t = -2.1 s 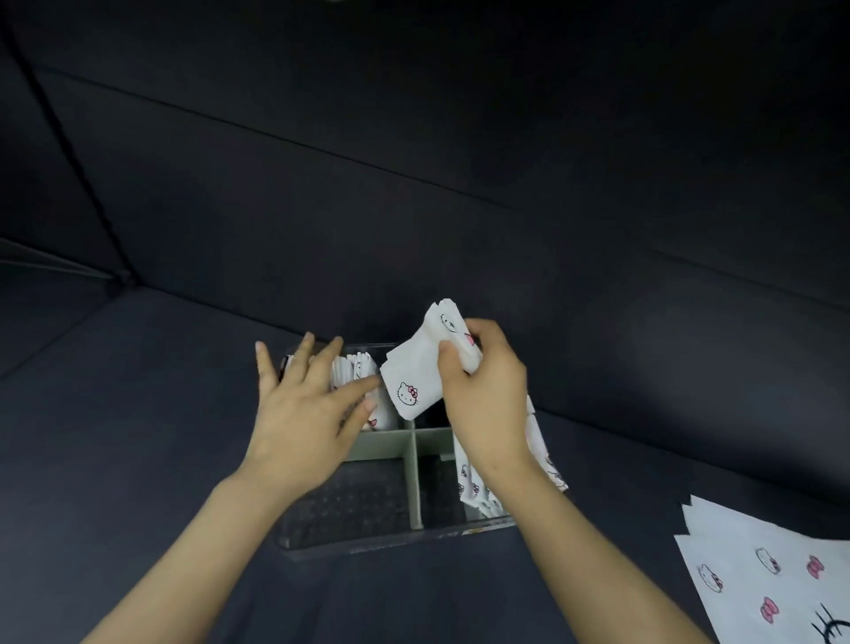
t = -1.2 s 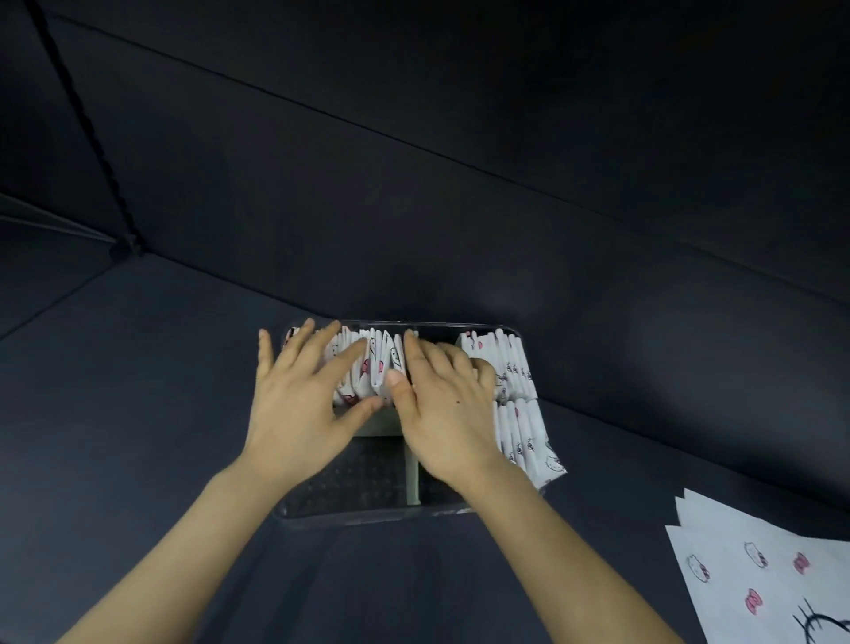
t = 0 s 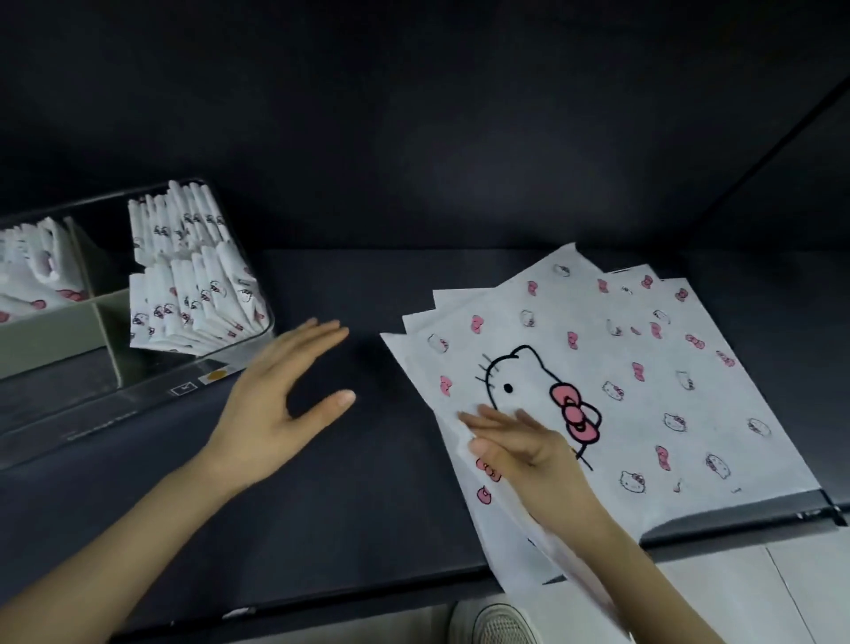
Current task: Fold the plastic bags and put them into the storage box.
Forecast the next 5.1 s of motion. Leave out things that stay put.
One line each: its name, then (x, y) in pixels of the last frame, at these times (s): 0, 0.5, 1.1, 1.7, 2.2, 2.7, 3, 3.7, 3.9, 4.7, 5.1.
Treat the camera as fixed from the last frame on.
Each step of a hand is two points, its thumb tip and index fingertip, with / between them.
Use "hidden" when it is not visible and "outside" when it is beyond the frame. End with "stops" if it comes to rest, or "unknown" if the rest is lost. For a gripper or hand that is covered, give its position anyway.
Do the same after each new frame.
white Hello Kitty plastic bag: (558, 412) (472, 409) (466, 379) (430, 395) (424, 401) (422, 405) (420, 409) (415, 391) (419, 413) (434, 405) (433, 406)
left hand: (356, 394)/(353, 326) (359, 359)/(363, 369) (353, 369)/(353, 360) (301, 410)/(290, 364) (379, 450)/(372, 398) (390, 460)/(372, 393) (390, 460)/(370, 391) (325, 398)/(333, 401) (311, 380)/(322, 392) (328, 352)/(295, 351) (375, 392)/(378, 356)
right hand: (466, 440)/(448, 431) (550, 399)/(512, 380) (579, 391)/(576, 387) (544, 397)/(565, 416) (545, 401)/(565, 416) (458, 461)/(449, 420) (530, 477)/(526, 434) (535, 385)/(534, 406) (533, 410)/(530, 419) (542, 414)/(575, 443) (543, 413)/(575, 442)

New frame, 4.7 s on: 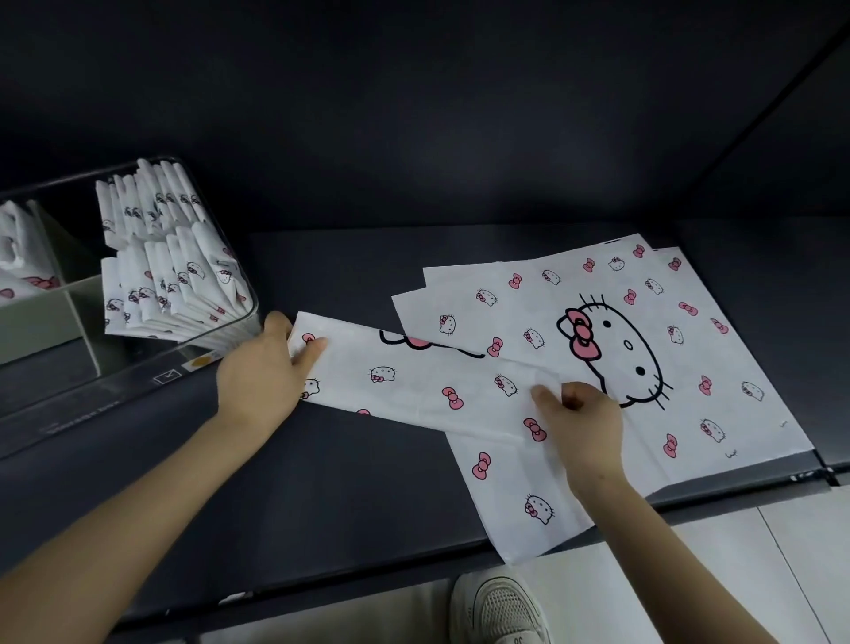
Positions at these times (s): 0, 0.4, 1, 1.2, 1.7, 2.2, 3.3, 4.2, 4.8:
white Hello Kitty plastic bag: (425, 381) (421, 382) (415, 383) (417, 384) (421, 385) (427, 383) (391, 358) (395, 350) (384, 354)
left hand: (315, 334)/(282, 334) (365, 372)/(368, 336) (398, 398)/(377, 335) (395, 398)/(378, 327) (395, 399)/(377, 328) (386, 390)/(388, 323) (378, 390)/(394, 396) (363, 383)/(364, 337) (356, 400)/(338, 359)
right hand: (536, 389)/(570, 415) (537, 387)/(570, 414) (432, 401)/(426, 374) (512, 407)/(511, 373) (512, 389)/(528, 377) (506, 414)/(510, 409) (429, 372)/(437, 381) (427, 348)/(433, 361) (412, 357)/(428, 380)

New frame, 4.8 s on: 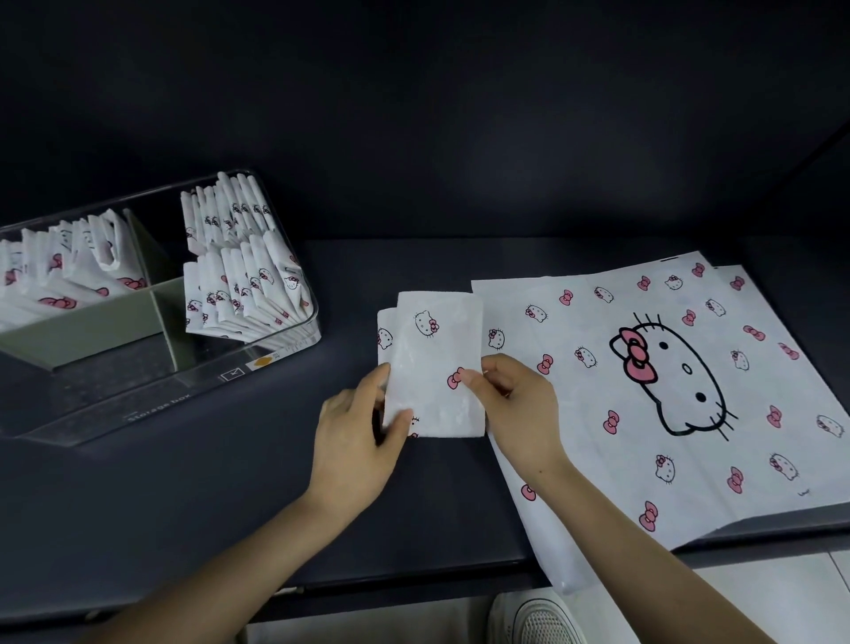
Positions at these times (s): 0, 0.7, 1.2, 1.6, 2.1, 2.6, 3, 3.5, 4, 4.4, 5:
white Hello Kitty plastic bag: (436, 364) (424, 367) (424, 367) (423, 370) (422, 371) (423, 371) (425, 372) (425, 373) (420, 375) (424, 380) (433, 378)
left hand: (408, 407)/(390, 366) (388, 400)/(391, 377) (408, 404)/(419, 370) (384, 422)/(380, 389) (394, 423)/(384, 393) (415, 387)/(418, 345) (427, 398)/(423, 347) (429, 400)/(413, 334) (370, 436)/(403, 405) (382, 376)/(375, 401) (411, 374)/(407, 349)
right hand: (463, 368)/(479, 392) (450, 360)/(483, 390) (437, 394)/(457, 365) (443, 406)/(450, 378) (443, 406)/(450, 375) (446, 400)/(449, 379) (472, 386)/(483, 357) (442, 389)/(453, 348) (452, 395)/(455, 399) (448, 366)/(460, 384) (457, 348)/(473, 377)

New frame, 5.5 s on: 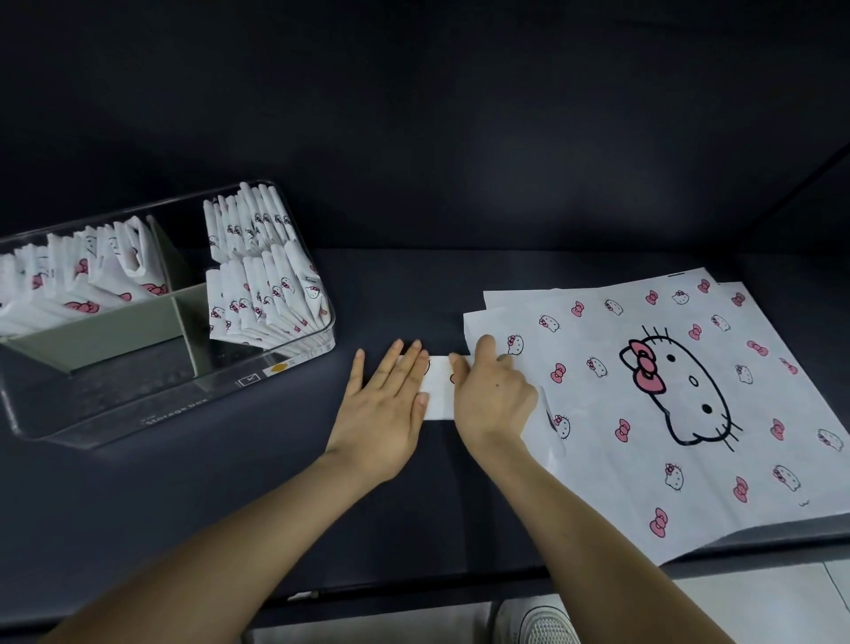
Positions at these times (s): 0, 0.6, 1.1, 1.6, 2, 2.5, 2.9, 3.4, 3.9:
white Hello Kitty plastic bag: (440, 388) (441, 385) (432, 353) (285, 257) (154, 251) (115, 180) (92, 216) (99, 249) (118, 249)
left hand: (418, 391)/(414, 359) (423, 388)/(415, 360) (391, 370)/(398, 365) (286, 292)/(288, 281) (169, 304)/(187, 269) (116, 265)/(147, 245) (97, 282)/(118, 276) (93, 291)/(116, 281) (99, 297)/(114, 272)
right hand: (461, 348)/(483, 356) (465, 386)/(484, 392) (460, 364)/(454, 362) (298, 252)/(283, 263) (203, 229)/(167, 233) (168, 157)/(142, 181) (127, 188)/(112, 202) (87, 230)/(98, 253) (115, 225)/(137, 245)

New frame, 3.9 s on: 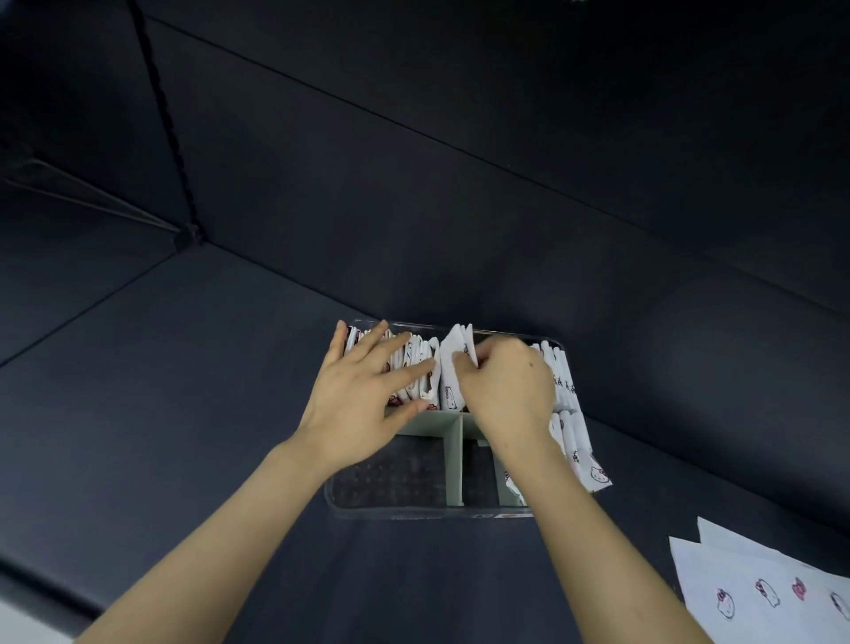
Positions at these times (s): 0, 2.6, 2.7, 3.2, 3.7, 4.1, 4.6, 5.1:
white Hello Kitty plastic bag: (781, 601) outside outside outside outside outside outside outside
left hand: (423, 398)/(423, 371) (713, 537)/(682, 563) (683, 534)/(671, 571) (620, 559)/(612, 543) outside/(684, 605) outside/(690, 606) outside/(700, 609) outside
right hand: (462, 348)/(473, 372) outside outside outside outside outside outside outside

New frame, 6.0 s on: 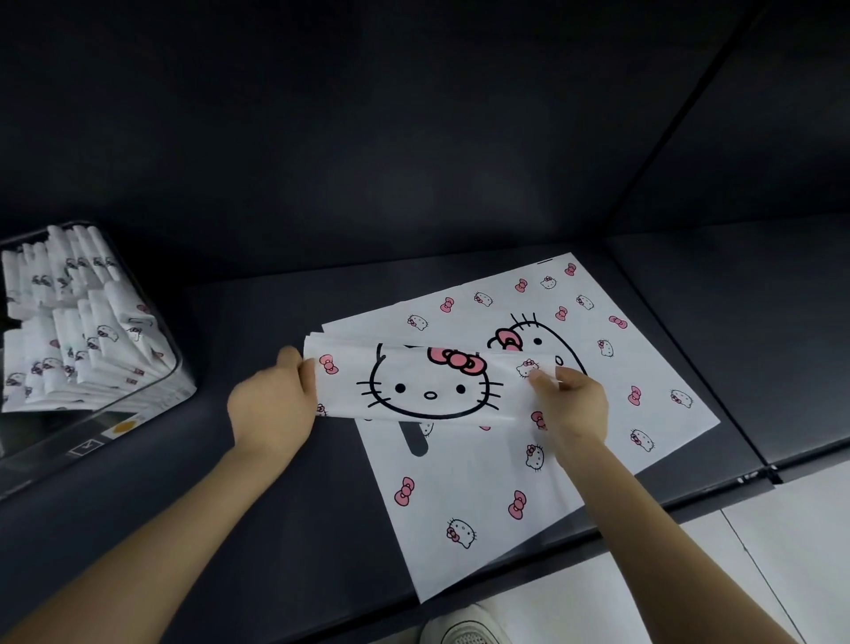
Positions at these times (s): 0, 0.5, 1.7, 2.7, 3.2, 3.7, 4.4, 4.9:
white Hello Kitty plastic bag: (428, 381) (424, 381) (424, 386) (420, 423) (373, 387) stops
left hand: (304, 375)/(291, 382) (416, 395)/(406, 349) (422, 408)/(409, 347) (382, 438)/(399, 457) (349, 399)/(371, 393) (355, 408)/(354, 380) (376, 406)/(375, 360) (359, 397)/(372, 360)
right hand: (535, 370)/(547, 396) (536, 368)/(544, 386) (491, 382)/(511, 369) (463, 400)/(449, 420) (412, 391)/(420, 406) (412, 388)/(415, 400) (410, 426)/(433, 387) (418, 436)/(410, 434)

